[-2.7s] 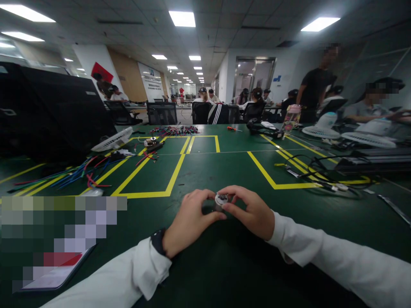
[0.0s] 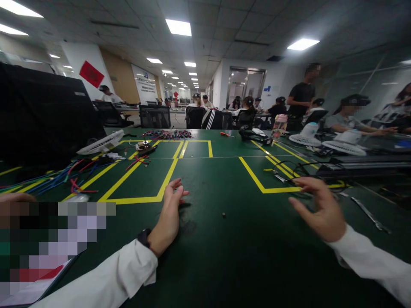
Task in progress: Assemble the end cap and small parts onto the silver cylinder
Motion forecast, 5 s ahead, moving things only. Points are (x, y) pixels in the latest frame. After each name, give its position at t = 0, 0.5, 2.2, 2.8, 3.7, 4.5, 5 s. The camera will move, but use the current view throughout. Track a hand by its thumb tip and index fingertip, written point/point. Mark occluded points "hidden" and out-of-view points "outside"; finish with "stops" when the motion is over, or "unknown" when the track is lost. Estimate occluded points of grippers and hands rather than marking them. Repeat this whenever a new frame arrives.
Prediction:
silver cylinder with end cap: (318, 200) (318, 201) (318, 201) (318, 201) (316, 200) (212, 214) (214, 212)
small metal nut: (223, 215) hidden (312, 190) hidden hidden hidden hidden
left hand: (178, 188)/(180, 180) (174, 188)/(179, 181) (178, 188)/(184, 184) (177, 187)/(183, 183) (181, 197)/(184, 192) (195, 200)/(197, 190) (208, 215)/(208, 188)
right hand: (292, 200)/(297, 180) (246, 192)/(244, 191) (325, 191)/(322, 187) (258, 206)/(259, 185) (311, 204)/(314, 185) (210, 229)/(204, 199) (211, 226)/(204, 200)

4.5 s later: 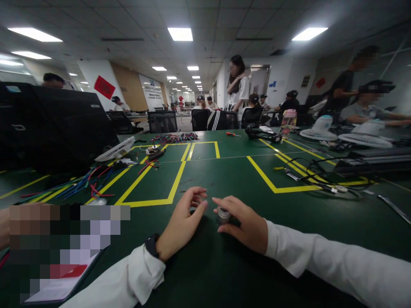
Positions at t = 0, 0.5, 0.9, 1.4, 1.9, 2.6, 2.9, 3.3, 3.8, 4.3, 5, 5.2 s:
silver cylinder with end cap: (223, 216) (225, 213) (224, 215) (222, 216) (221, 215) (222, 209) (227, 204) (227, 203) (221, 214) (220, 216) (220, 216) (213, 211)
left hand: (205, 202)/(207, 191) (218, 217)/(218, 188) (221, 225)/(227, 201) (213, 201)/(221, 198) (213, 200)/(216, 200) (208, 195)/(224, 195) (215, 202)/(220, 198) (214, 201)/(213, 193) (223, 212)/(227, 201) (216, 206)/(218, 197) (223, 227)/(224, 209) (218, 218)/(217, 205)
right hand: (222, 230)/(214, 200) (222, 228)/(214, 201) (226, 237)/(221, 206) (226, 230)/(218, 216) (226, 223)/(218, 216) (226, 212)/(218, 210) (225, 220)/(224, 199) (226, 216)/(226, 198) (222, 229)/(221, 209) (221, 214)/(218, 210) (227, 199)/(225, 197) (229, 212)/(226, 210)

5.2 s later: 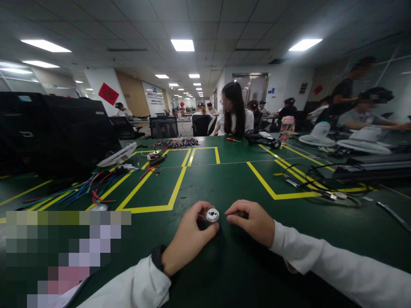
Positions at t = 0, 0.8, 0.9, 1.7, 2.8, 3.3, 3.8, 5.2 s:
silver cylinder with end cap: (213, 218) (213, 217) (213, 218) (338, 203) stops
small metal nut: hidden hidden hidden (226, 226) (226, 226) (226, 221) (335, 193) hidden
left hand: (217, 225)/(217, 212) (206, 207)/(208, 200) (205, 206)/(207, 200) (203, 203)/(208, 202) (202, 202)/(208, 204) (201, 202)/(207, 203) (201, 201)/(206, 203) (205, 203)/(209, 206)
right hand: (228, 219)/(225, 216) (211, 232)/(209, 210) (211, 225)/(210, 210) (333, 203)/(339, 198) (232, 227)/(229, 222) (230, 220)/(228, 220) (339, 198)/(339, 193) (275, 211)/(267, 200)

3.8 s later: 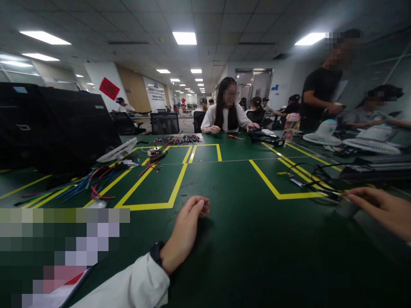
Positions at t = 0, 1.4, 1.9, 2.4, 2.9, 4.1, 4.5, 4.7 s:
silver cylinder with end cap: (347, 207) (347, 207) (347, 207) (347, 207) (347, 207) (236, 215) (232, 216) (227, 208)
left hand: (202, 200)/(208, 202) (207, 203)/(211, 206) (189, 207)/(195, 200) (183, 206)/(189, 202) (181, 202)/(187, 202) (236, 225)/(237, 208) (228, 227)/(231, 207) (226, 216)/(221, 197)
right hand: (347, 199)/(347, 194) (281, 212)/(272, 200) (265, 222)/(255, 206) (281, 197)/(272, 192) (345, 207)/(375, 180) (240, 202)/(228, 209) (237, 214)/(222, 219) (240, 211)/(228, 208)

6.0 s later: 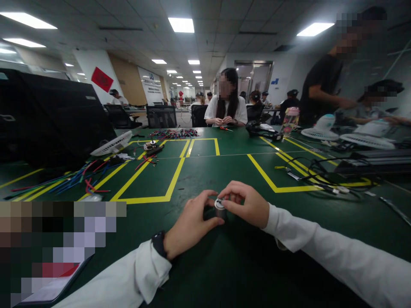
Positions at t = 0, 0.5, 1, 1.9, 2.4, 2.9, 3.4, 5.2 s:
silver cylinder with end cap: (220, 209) (223, 209) (239, 206) (337, 201) stops
left hand: (223, 221)/(221, 196) (222, 200)/(224, 199) (213, 215)/(219, 210) (200, 193)/(205, 191) (199, 190)/(202, 193) stops
right hand: (225, 203)/(220, 198) (220, 219)/(218, 200) (240, 214)/(236, 197) (336, 202)/(338, 191) (294, 214)/(284, 203) (215, 216)/(213, 211) (271, 199)/(270, 195) (340, 179)/(348, 166)

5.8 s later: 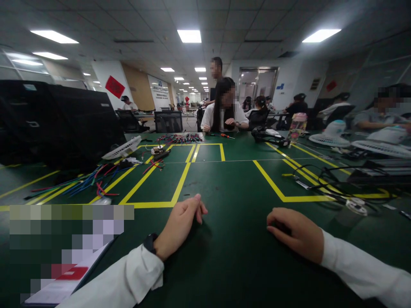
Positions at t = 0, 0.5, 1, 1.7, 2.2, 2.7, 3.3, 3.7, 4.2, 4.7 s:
silver cylinder with end cap: (351, 212) (351, 212) (294, 216) (232, 219) (237, 209) (221, 203) (230, 222) (231, 224) (241, 223) (255, 221)
left hand: (200, 197)/(203, 221) (186, 223)/(199, 218) (193, 216)/(202, 219) (222, 232)/(225, 200) (233, 227)/(229, 196) (222, 209)/(217, 197) (241, 243)/(231, 222) (240, 243)/(233, 211) (225, 216)/(230, 212) (219, 218)/(227, 204)

